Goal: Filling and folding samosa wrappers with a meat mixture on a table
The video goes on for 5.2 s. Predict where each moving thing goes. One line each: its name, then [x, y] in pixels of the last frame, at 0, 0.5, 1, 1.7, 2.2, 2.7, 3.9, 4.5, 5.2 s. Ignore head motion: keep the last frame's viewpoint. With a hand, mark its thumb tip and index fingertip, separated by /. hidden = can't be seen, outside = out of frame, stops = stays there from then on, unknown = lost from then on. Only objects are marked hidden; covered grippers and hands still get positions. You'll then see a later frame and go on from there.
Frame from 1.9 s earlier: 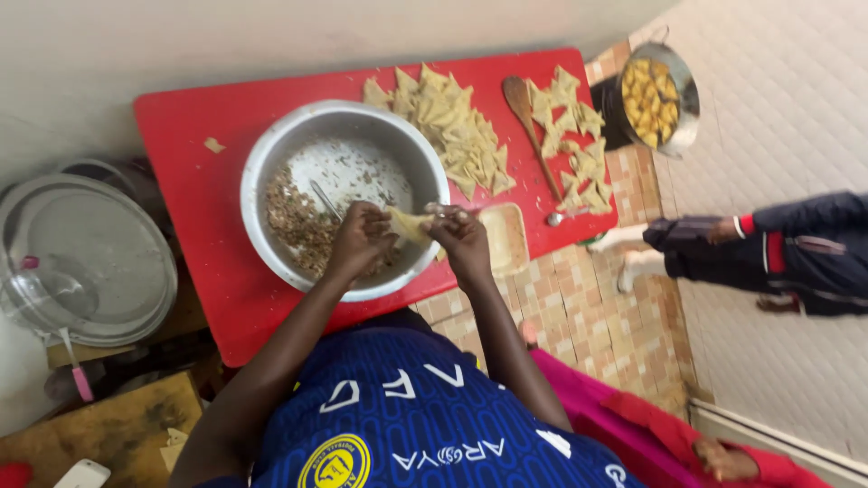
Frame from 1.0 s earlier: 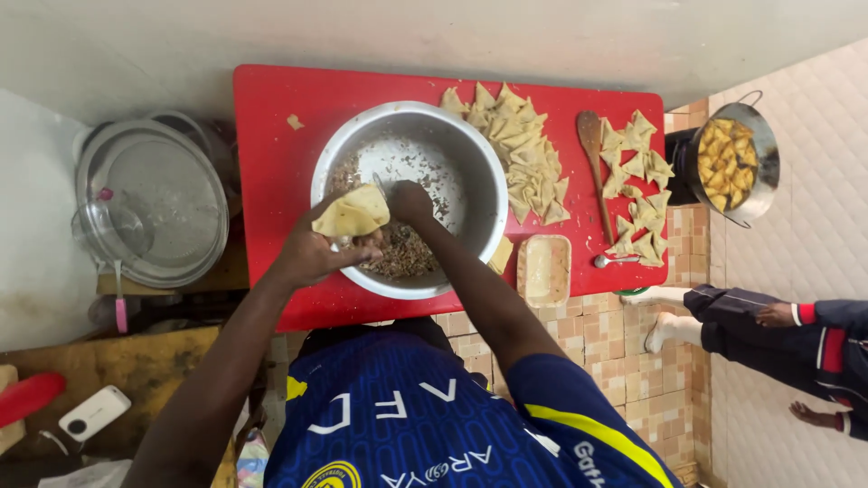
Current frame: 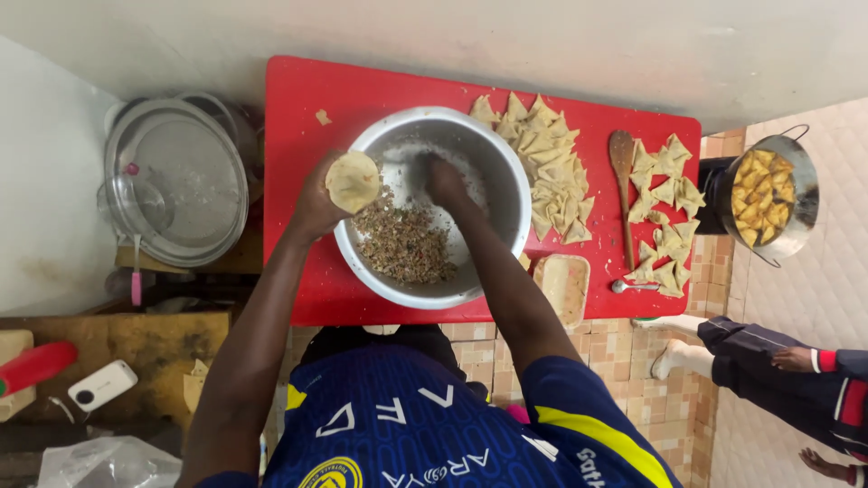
metal filling spoon: [428, 202] [450, 209] hidden hidden hidden [415, 237] stops
samosa wrapper: [353, 182] [383, 208] [413, 244] [436, 237] [452, 262] [480, 255] [499, 243] hidden hidden
left hand: [363, 207]/[347, 157] [386, 237]/[378, 187] [422, 272]/[426, 225] [443, 271]/[443, 252] [462, 307]/[480, 259] [482, 259]/[482, 243] [495, 236]/[495, 225] [586, 198]/[585, 207] [536, 226]/[531, 216]
right hand: [427, 186]/[424, 170] [482, 233]/[471, 217] [447, 253]/[458, 228] [456, 277]/[450, 225] [463, 279]/[466, 274] [543, 283]/[548, 276] [507, 274]/[513, 276] [576, 290]/[591, 277] [515, 268]/[515, 253]

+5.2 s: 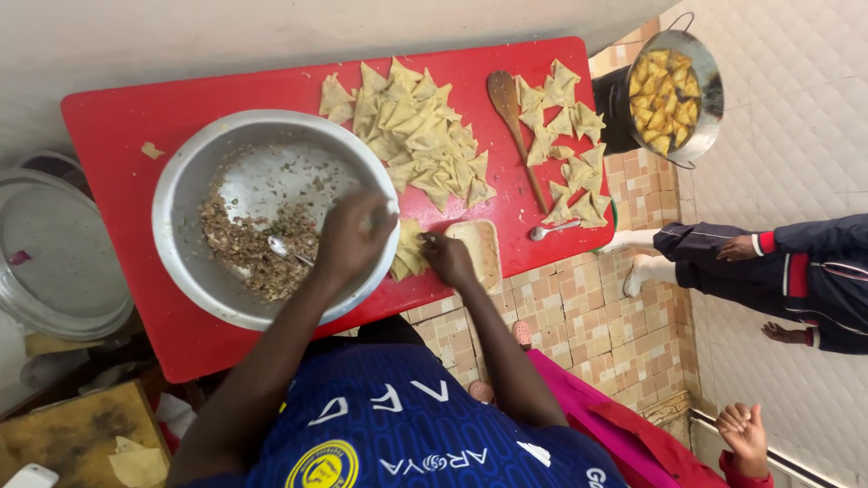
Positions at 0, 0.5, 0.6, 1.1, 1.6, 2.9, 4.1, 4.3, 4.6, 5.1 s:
samosa wrapper: hidden hidden hidden [414, 251] [413, 243] [349, 245] [314, 277] [308, 286] [273, 279] [227, 264]
left hand: [397, 218]/[391, 208] [412, 298]/[424, 267] [418, 320]/[428, 298] [423, 303]/[422, 290] [421, 295]/[417, 282] [329, 261]/[322, 240] [319, 282]/[320, 232] [322, 357]/[308, 236] [309, 297]/[303, 249] [256, 318]/[242, 247]
right hand: [424, 253]/[422, 237] [432, 228]/[433, 203] [415, 247]/[416, 239] [413, 246]/[408, 231] [417, 260]/[414, 241] [363, 247]/[373, 228] [316, 258]/[323, 238] [299, 255]/[299, 228] [235, 262]/[234, 240] [276, 198]/[287, 212]

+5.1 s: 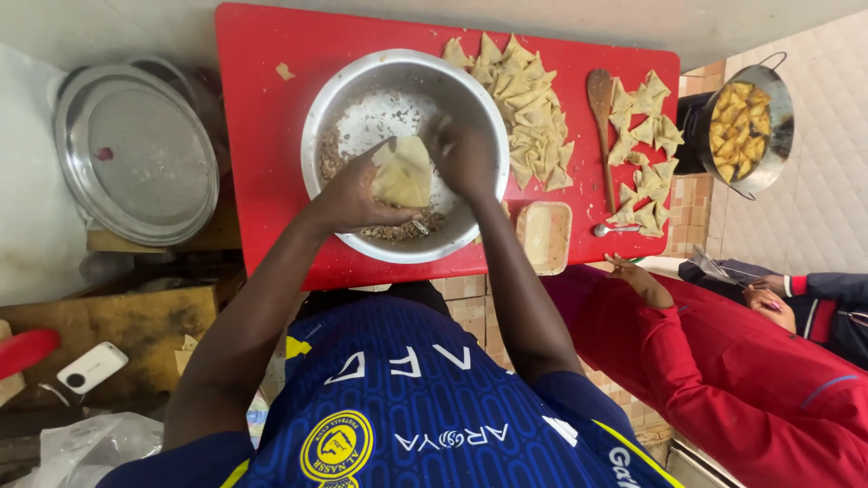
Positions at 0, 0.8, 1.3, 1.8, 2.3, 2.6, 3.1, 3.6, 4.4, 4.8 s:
metal filling spoon: [421, 202] [421, 202] [421, 202] [413, 221] [415, 201] [416, 190] [433, 163] hidden hidden hidden
samosa wrapper: [403, 174] [432, 171] [446, 170] [387, 158] [348, 167] [343, 164] [385, 161] [406, 180] [417, 171] [418, 181]
left hand: [416, 227]/[417, 161] [439, 167]/[437, 132] [456, 208]/[461, 173] [402, 214]/[412, 167] [370, 223]/[382, 164] [360, 223]/[374, 162] [391, 206]/[402, 169] [415, 229]/[427, 180] [431, 199]/[429, 190] [415, 200]/[416, 189]
right hand: [433, 129]/[432, 146] [451, 143]/[460, 133] [471, 130]/[475, 105] [408, 200]/[408, 190] [439, 162]/[439, 165] [428, 182]/[430, 189] [444, 185]/[443, 178] [432, 187]/[452, 163] [440, 205]/[439, 164] [447, 192]/[469, 164]

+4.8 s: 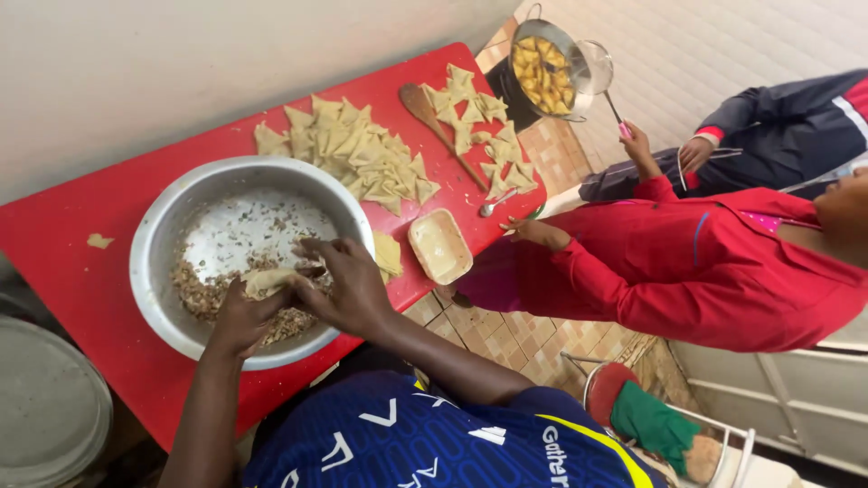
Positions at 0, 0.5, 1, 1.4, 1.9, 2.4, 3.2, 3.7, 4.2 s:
samosa wrapper: [270, 282] [300, 293] [328, 274] [327, 254] [330, 269] [362, 290] [365, 257] [422, 183] hidden
left hand: [283, 296]/[280, 285] [335, 325]/[329, 280] [321, 272]/[318, 259] [326, 259]/[319, 245] [335, 274]/[331, 255] [372, 307]/[361, 271] [370, 271]/[363, 243] [433, 195]/[416, 189] [423, 139]/[416, 127]
right hand: [294, 282]/[301, 245] [315, 296]/[309, 280] [355, 273]/[362, 251] [427, 286]/[433, 265] [424, 267]/[444, 248] [378, 328]/[382, 287] [369, 268]/[384, 229] [463, 235]/[478, 211] [412, 257]/[402, 247]

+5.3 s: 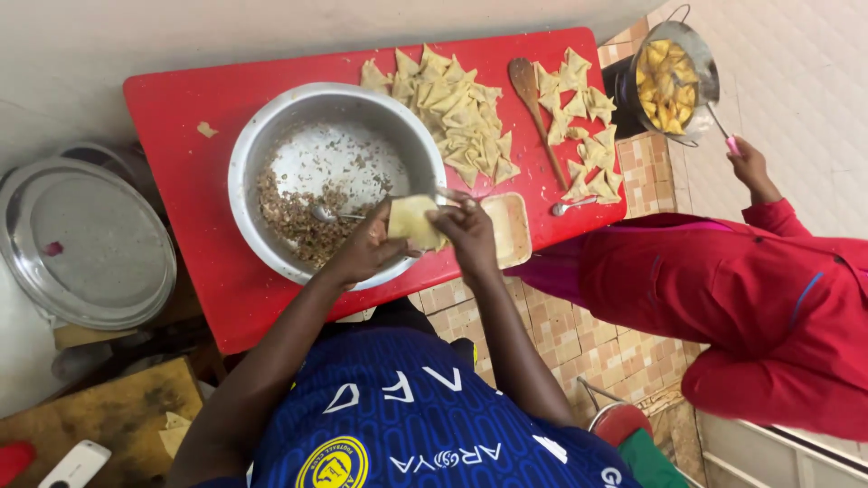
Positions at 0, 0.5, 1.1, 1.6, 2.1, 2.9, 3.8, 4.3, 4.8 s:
metal filling spoon: [339, 217] hidden hidden hidden [355, 209] hidden hidden hidden hidden
samosa wrapper: [415, 221] [373, 233] [287, 234] [281, 240] [287, 219] [348, 236] [360, 238] [402, 240] [402, 217]
left hand: [409, 249]/[411, 206] [364, 251]/[347, 210] [322, 299]/[302, 229] [294, 282]/[276, 218] [297, 256]/[279, 205] [357, 275]/[346, 219] [377, 263]/[375, 249] [398, 209]/[419, 193] [416, 216]/[408, 202]
right hand: [433, 219]/[443, 196] [391, 227]/[401, 208] [356, 215]/[364, 219] [351, 211]/[358, 206] [378, 205]/[377, 199] [354, 216]/[373, 196] [383, 247]/[401, 218] [408, 246]/[421, 221] [495, 256]/[492, 232]

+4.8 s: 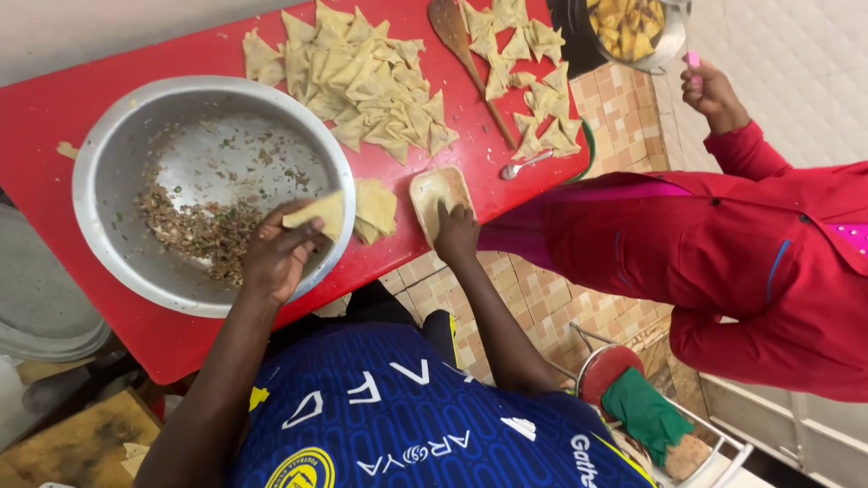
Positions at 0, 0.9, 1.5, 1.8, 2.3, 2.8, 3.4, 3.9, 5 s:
samosa wrapper: [319, 214] [262, 255] [361, 209] [401, 49] [352, 56] hidden hidden hidden hidden
samosa wrapper: hidden hidden hidden hidden [375, 201] [378, 152] [270, 232] [228, 242] [187, 281]
left hand: [320, 219]/[312, 202] [284, 250]/[277, 222] [364, 229]/[359, 207] [394, 44]/[391, 50] [366, 62]/[355, 48] [337, 233]/[337, 197] [259, 246]/[248, 225] [226, 256]/[191, 229] [217, 333]/[188, 251]
right hand: [446, 230]/[440, 204] [255, 306]/[254, 270] [364, 230]/[382, 200] [434, 216]/[445, 204] [385, 221]/[382, 198] [377, 181]/[368, 173] [274, 245]/[284, 223] [237, 238]/[245, 215] [169, 251]/[184, 220]

